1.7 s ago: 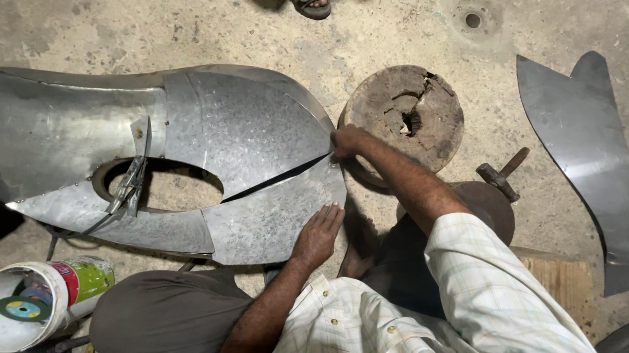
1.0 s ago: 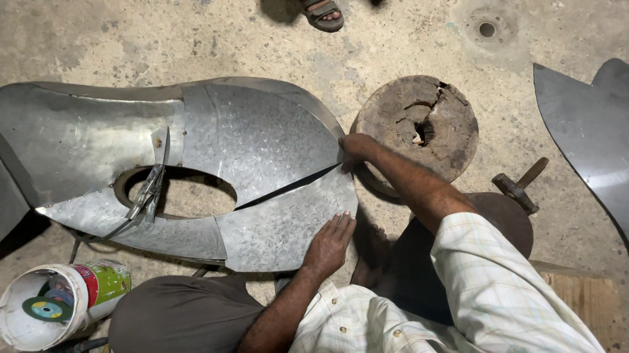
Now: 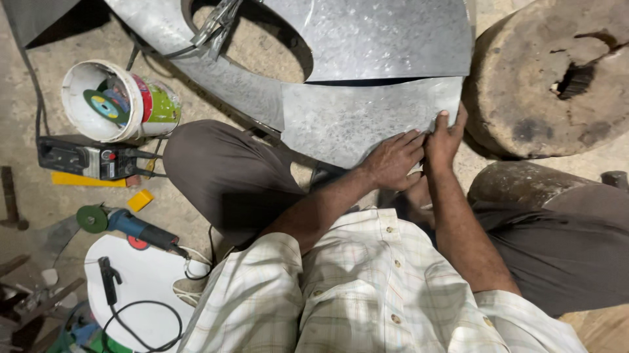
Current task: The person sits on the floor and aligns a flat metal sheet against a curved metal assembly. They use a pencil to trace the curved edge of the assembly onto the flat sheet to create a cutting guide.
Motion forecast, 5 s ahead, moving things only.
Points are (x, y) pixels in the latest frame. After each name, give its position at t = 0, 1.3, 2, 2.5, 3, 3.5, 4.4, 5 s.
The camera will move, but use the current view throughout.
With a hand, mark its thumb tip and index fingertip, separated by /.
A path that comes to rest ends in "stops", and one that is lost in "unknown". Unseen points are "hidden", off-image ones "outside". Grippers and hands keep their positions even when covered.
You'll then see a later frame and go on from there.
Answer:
curved galvanized metal panel: (366, 120) (366, 125) (362, 121) (358, 125) (368, 122) (370, 122) (369, 125) (372, 131)
left hand: (418, 175)/(422, 146) (365, 157)/(356, 136) (365, 155)/(363, 131) (396, 181)/(399, 146) (397, 176)/(401, 142) (401, 174)/(404, 141) (390, 88)/(387, 62) (396, 45)/(374, 12)
right hand: (445, 109)/(455, 98) (440, 110)/(450, 97) (437, 112)/(451, 106) (429, 117)/(452, 110) (431, 113)/(452, 108) (434, 111)/(456, 106) (429, 112)/(454, 110) (426, 124)/(454, 120)

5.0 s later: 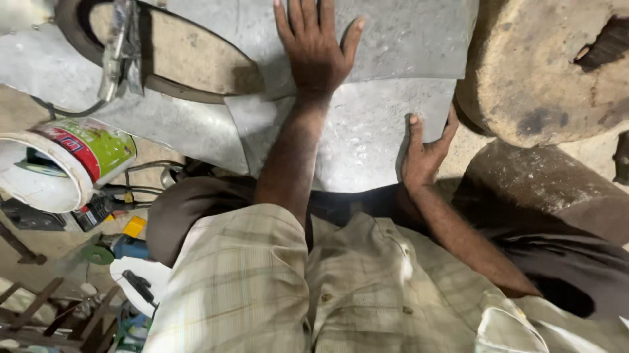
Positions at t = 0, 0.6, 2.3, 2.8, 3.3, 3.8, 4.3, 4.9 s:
curved galvanized metal panel: (348, 137) (340, 131) (354, 120) (351, 115) (348, 116) (346, 113) (333, 121) (330, 122)
left hand: (364, 18)/outside (366, 15)/outside (364, 94)/(376, 53) (401, 179)/(399, 128) (397, 171)/(402, 123) (404, 166)/(403, 117) (392, 168)/(401, 121) (394, 170)/(402, 122)
right hand: (412, 117)/(447, 102) (415, 111)/(446, 96) (411, 101)/(446, 89) (419, 96)/(448, 86) (416, 94)/(449, 83) (418, 93)/(448, 81) (418, 100)/(446, 87) (423, 107)/(442, 89)

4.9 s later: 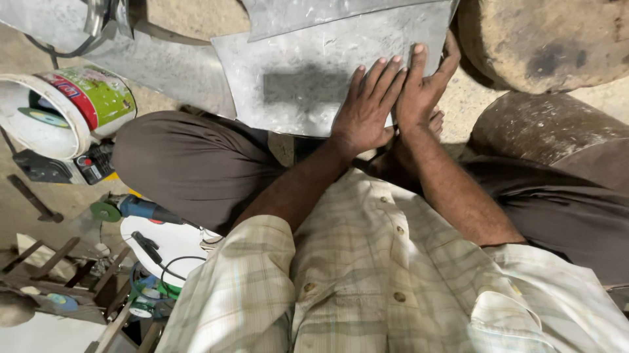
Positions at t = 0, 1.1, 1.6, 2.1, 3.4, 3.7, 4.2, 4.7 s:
curved galvanized metal panel: (324, 74) (336, 80) (326, 72) (324, 79) (317, 80) (316, 82) (318, 69) (333, 70)
right hand: (423, 51)/(445, 34) (427, 47)/(453, 21) (426, 46)/(450, 26) (419, 59)/(445, 43) (413, 56)/(440, 41) (415, 57)/(439, 38) (422, 36)/(454, 20) outside

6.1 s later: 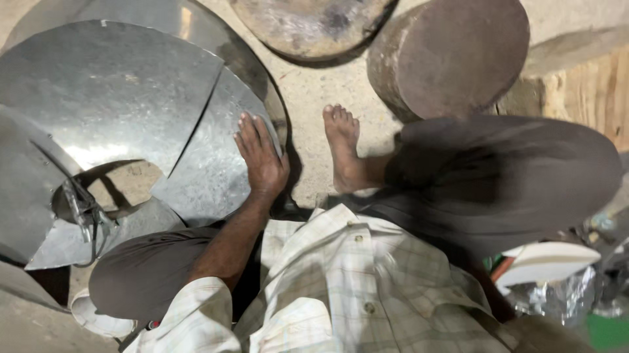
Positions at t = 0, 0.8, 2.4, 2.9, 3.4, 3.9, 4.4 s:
curved galvanized metal panel: (216, 162) (213, 167) (212, 147) (215, 148) (214, 149) (215, 157) (218, 151)
curved white paper template: (550, 261) (614, 294) hidden hidden hidden hidden (558, 242)
wide white paper sheet: hidden (496, 243) hidden hidden hidden hidden (553, 307)
left hand: (281, 151)/(253, 119) (279, 152)/(247, 115) (276, 131)/(250, 99) (276, 132)/(251, 96) (281, 127)/(251, 93) (279, 135)/(251, 97) (279, 139)/(252, 102)
right hand: (463, 200)/(452, 200) (483, 250)/(492, 251) unknown

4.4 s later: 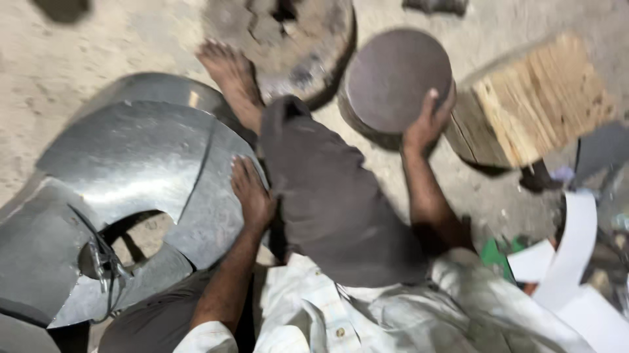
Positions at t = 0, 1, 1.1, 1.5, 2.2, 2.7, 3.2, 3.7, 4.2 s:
curved galvanized metal panel: (216, 201) (224, 218) (219, 220) (217, 197) (217, 208) (209, 194) (218, 187) (218, 203) (216, 210)
pale wooden block: (531, 103) (531, 103) (531, 103) (531, 103) (531, 103) (531, 103) (531, 103) (545, 67) (534, 114)
brown wooden stick: hidden hidden hidden hidden hidden (609, 300) (589, 280) hidden hidden
left hand: (271, 185)/(243, 155) (277, 199)/(256, 167) (275, 199)/(252, 170) (269, 195)/(241, 169) (267, 191)/(248, 165) (275, 194)/(256, 161) (255, 188)/(229, 155) (270, 199)/(241, 169) (288, 190)/(253, 168)
right hand: (435, 87)/(455, 75) (399, 188)/(405, 184) (409, 189)/(413, 185) (477, 199)/(476, 195) (463, 269)/(464, 266) (548, 312)/(574, 310) (510, 253)/(521, 253) (545, 114)/(586, 74) (550, 35)/(549, 42)

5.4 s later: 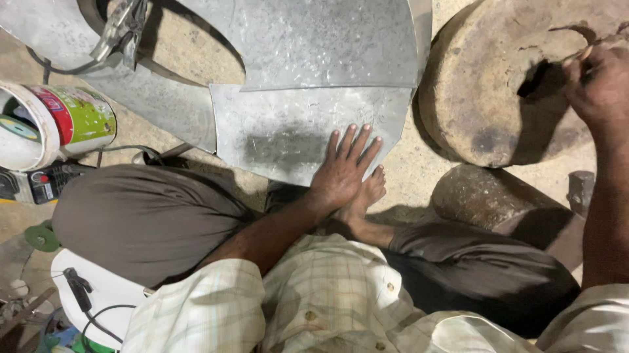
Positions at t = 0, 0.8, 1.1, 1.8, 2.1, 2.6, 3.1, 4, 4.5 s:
curved galvanized metal panel: (307, 132) (328, 113) (331, 119) (329, 128) (332, 140) (335, 146) (337, 143) (324, 125) (317, 128)
short orange pencil: hidden (399, 143) (395, 146) (405, 156) (403, 159) (401, 171) (408, 166) (400, 141) (397, 141)
left hand: (361, 169)/(377, 139) (373, 165)/(379, 124) (257, 66)/(243, 60) (246, 62)/(237, 57) (246, 79)/(238, 79) (263, 101)/(254, 95) (290, 167)/(311, 150) (292, 163)/(307, 142) (283, 164)/(296, 140)
right hand: (564, 62)/(571, 65) (381, 132)/(398, 120) (385, 132)/(424, 104) (396, 146)/(422, 123) (395, 152)/(421, 127) (387, 163)/(399, 138) (391, 155)/(387, 154) (381, 130)/(385, 121) (381, 129)/(378, 120)

